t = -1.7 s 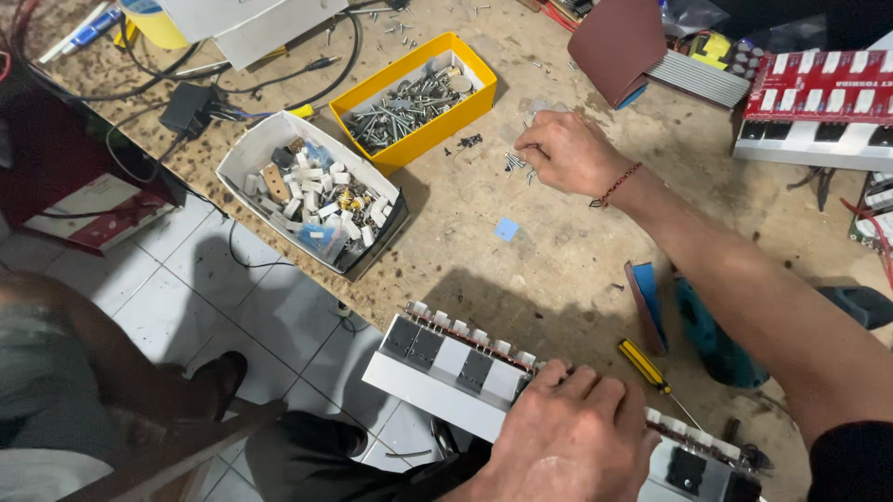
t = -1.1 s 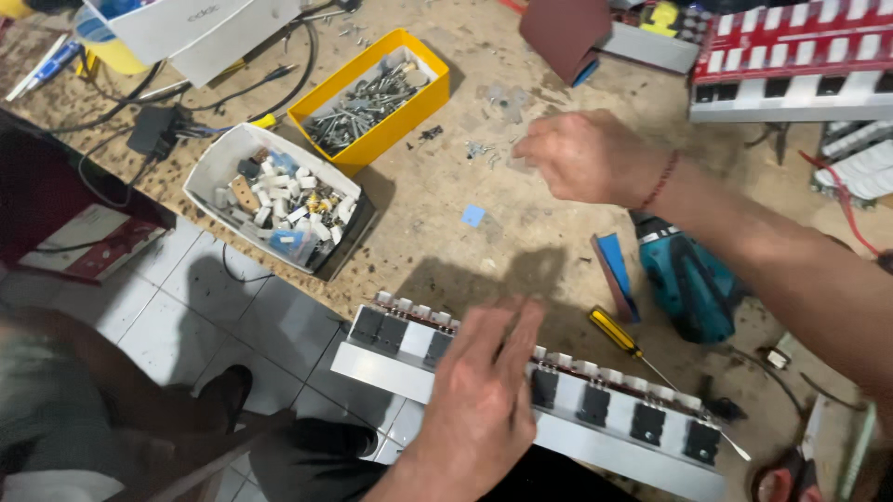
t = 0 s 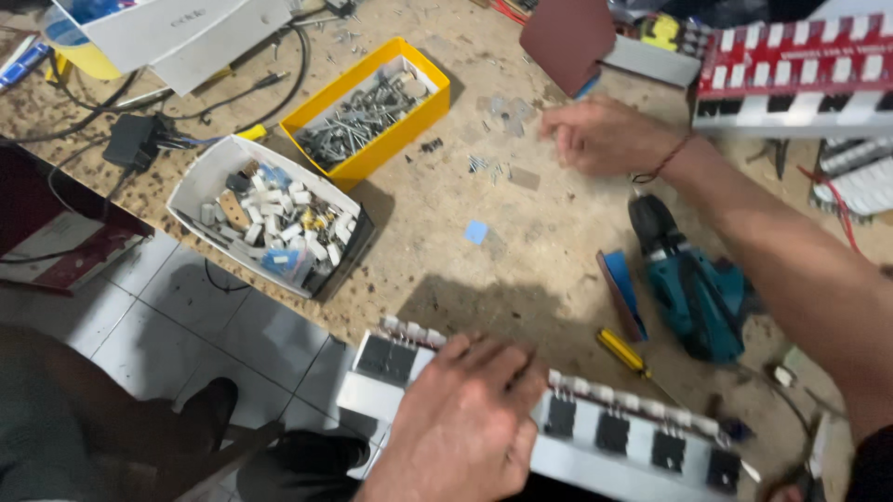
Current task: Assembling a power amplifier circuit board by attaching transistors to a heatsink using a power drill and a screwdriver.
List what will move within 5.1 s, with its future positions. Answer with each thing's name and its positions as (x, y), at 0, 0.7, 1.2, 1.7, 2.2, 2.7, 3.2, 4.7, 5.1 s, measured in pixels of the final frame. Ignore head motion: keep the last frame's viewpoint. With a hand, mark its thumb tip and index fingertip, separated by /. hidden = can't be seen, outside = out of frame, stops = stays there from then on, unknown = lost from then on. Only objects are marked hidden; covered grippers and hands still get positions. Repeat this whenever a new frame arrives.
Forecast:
amplifier board with aluminium heatsink: (537, 416) (562, 455) (556, 466) (554, 471) (553, 469) (554, 473) (553, 469) (544, 455) (546, 451)
clear mica insulator sheet: (580, 237) (674, 453) (669, 475) (653, 487) (661, 497) (656, 497) (656, 495) hidden hidden
left hand: (525, 430)/(539, 371) (563, 482)/(568, 413) outside/(576, 432) outside/(574, 436) outside/(572, 432) outside/(568, 435) outside/(570, 435) (541, 418)/(568, 411) (550, 421)/(567, 419)
right hand: (567, 134)/(548, 150) (692, 484)/(670, 460) (672, 471)/(663, 475) (668, 471)/(668, 484) outside outside outside/(649, 496) (611, 494)/(579, 424) (673, 456)/(622, 469)

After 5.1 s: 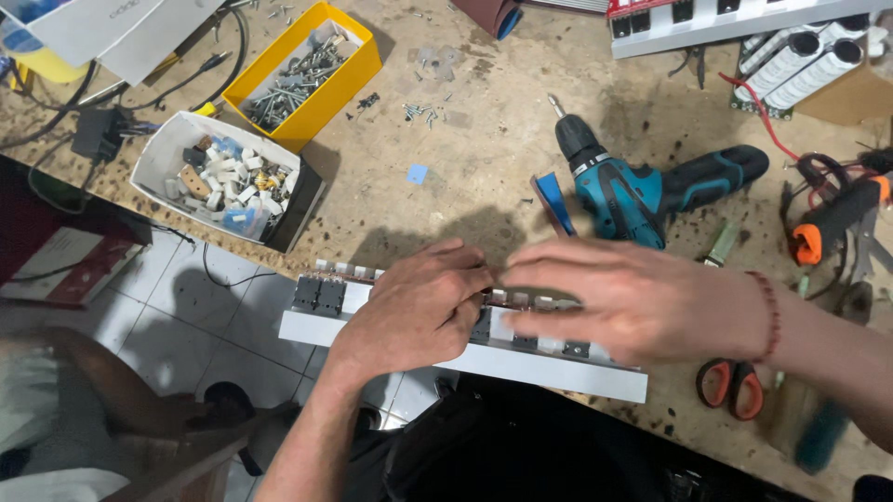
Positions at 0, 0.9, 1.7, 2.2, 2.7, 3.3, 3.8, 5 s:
left hand: (466, 299)/(487, 301) (483, 320)/(500, 299) (492, 333)/(497, 301) (502, 339)/(499, 297) (499, 338)/(496, 299) (502, 340)/(499, 299) (503, 343)/(500, 302) (509, 353)/(501, 303)
right hand: (561, 304)/(513, 316) (580, 392)/(526, 332) (584, 438)/(538, 343) (584, 417)/(525, 332) (569, 420)/(547, 344) (553, 398)/(530, 339) (560, 400)/(526, 329) (558, 422)/(522, 351)

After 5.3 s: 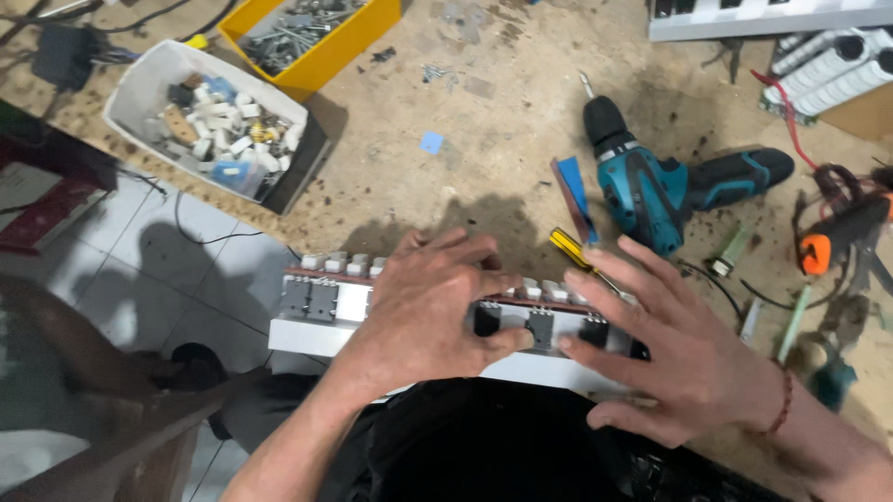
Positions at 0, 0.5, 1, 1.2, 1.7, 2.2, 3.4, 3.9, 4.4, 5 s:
yellow-handled screwdriver: (576, 254) (576, 254) (658, 253) (672, 274) (761, 415) (691, 481) (711, 361) (711, 355) (710, 351) (701, 346)
left hand: (527, 339)/(521, 289) (529, 331)/(518, 284) (508, 339)/(513, 292) (509, 343)/(512, 291) (505, 344)/(509, 294) (508, 343)/(510, 290) (500, 344)/(509, 298) (507, 343)/(510, 294) stops
right hand: (589, 421)/(558, 344) (682, 352)/(691, 349) (701, 353)/(701, 337) (757, 371)/(758, 357) (564, 339)/(559, 332) (579, 347)/(557, 351) (540, 336)/(538, 323) (539, 339)/(540, 319) (546, 338)/(541, 322) (549, 339)/(542, 320)

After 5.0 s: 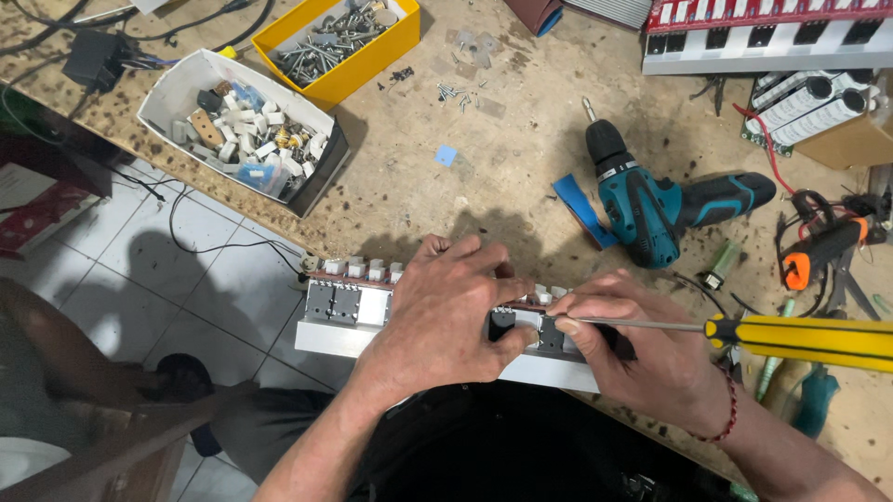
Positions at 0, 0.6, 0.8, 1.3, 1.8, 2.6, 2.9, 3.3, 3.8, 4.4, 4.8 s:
yellow-handled screwdriver: (716, 330) (722, 334) (724, 344) (720, 347) (851, 315) (796, 368) (703, 295) (641, 272) (597, 272) (601, 276) (854, 269)
left hand: (531, 336)/(530, 295) (532, 337)/(528, 294) (531, 338)/(527, 294) (532, 337)/(528, 296) (533, 334)/(527, 295) (522, 317)/(524, 292) (512, 319)/(520, 299) (507, 320)/(518, 299) (505, 320)/(516, 302) (509, 321)/(516, 308) (528, 346)/(524, 300)
right hand: (572, 330)/(564, 313) (571, 332)/(564, 314) (568, 330)/(567, 312) (572, 335)/(562, 317) (610, 315)/(598, 314) (582, 337)/(589, 328) (550, 332)/(558, 318) (539, 336)/(547, 330) (537, 328)/(546, 329) (535, 336)/(545, 330) (642, 327)/(620, 321)

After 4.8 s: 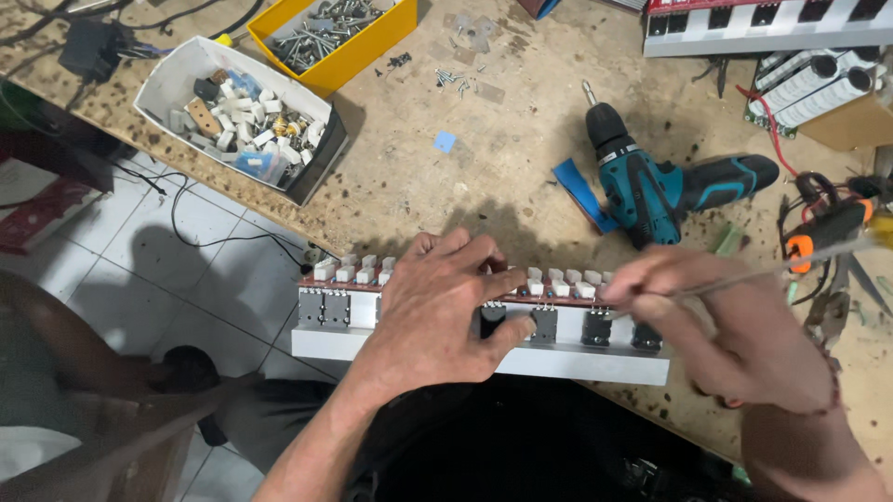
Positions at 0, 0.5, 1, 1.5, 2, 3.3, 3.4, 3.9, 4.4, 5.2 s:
amplifier board with aluminium heatsink: (483, 321) (485, 321) (488, 319) (485, 320) (478, 313) (481, 325) (484, 326) (485, 306) (473, 282) (483, 313)
yellow-handled screwdriver: (858, 243) (738, 228) (767, 265) (821, 333) (811, 426) (592, 214) stops
left hand: (529, 327)/(524, 283) (534, 324)/(520, 281) (537, 312)/(526, 275) (528, 335)/(526, 279) (526, 298)/(520, 274) (520, 307)/(514, 282) (521, 307)/(512, 284) (525, 289)/(518, 268) (510, 277)/(506, 278) (528, 287)/(522, 271)
right hand: (643, 305)/(621, 300) (702, 326)/(712, 333) (748, 317)/(725, 333) (607, 309)/(604, 312) (610, 307)/(612, 300) (655, 317)/(654, 314) (648, 317)/(654, 311) (574, 55)/(617, 90) outside (667, 186)/(641, 173)

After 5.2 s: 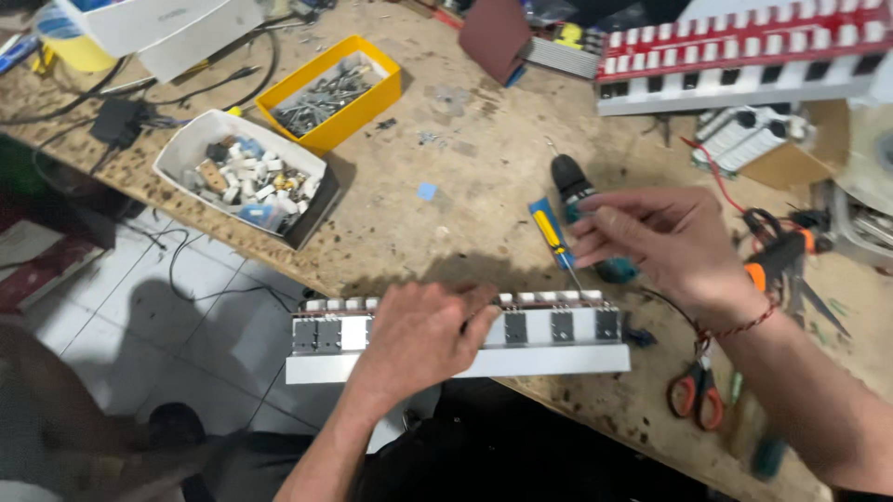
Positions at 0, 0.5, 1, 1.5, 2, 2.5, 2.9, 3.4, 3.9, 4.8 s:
amplifier board with aluminium heatsink: (458, 337) (461, 341) (461, 339) (459, 339) (459, 341) (451, 315) (450, 321) (450, 319) (459, 337) (465, 343)
small silver screw: (582, 211) (585, 287) (573, 295) (561, 305) (524, 214) hidden hidden hidden hidden (564, 296)
left hand: (496, 311)/(492, 299) (499, 313)/(493, 299) (499, 312)/(492, 302) (497, 313)/(489, 303) (497, 312)/(490, 311) (496, 315)/(479, 314) (489, 317)/(479, 316) (499, 315)/(474, 322) (491, 318)/(480, 311) (498, 316)/(498, 297)
right hand: (601, 217)/(581, 207) (585, 302)/(568, 285) (566, 316)/(561, 291) (556, 316)/(552, 299) (528, 219)/(539, 222) (489, 71)/(486, 74) (475, 74)/(466, 73) (478, 80)/(469, 78) (459, 63)/(467, 68) (571, 302)/(552, 294)

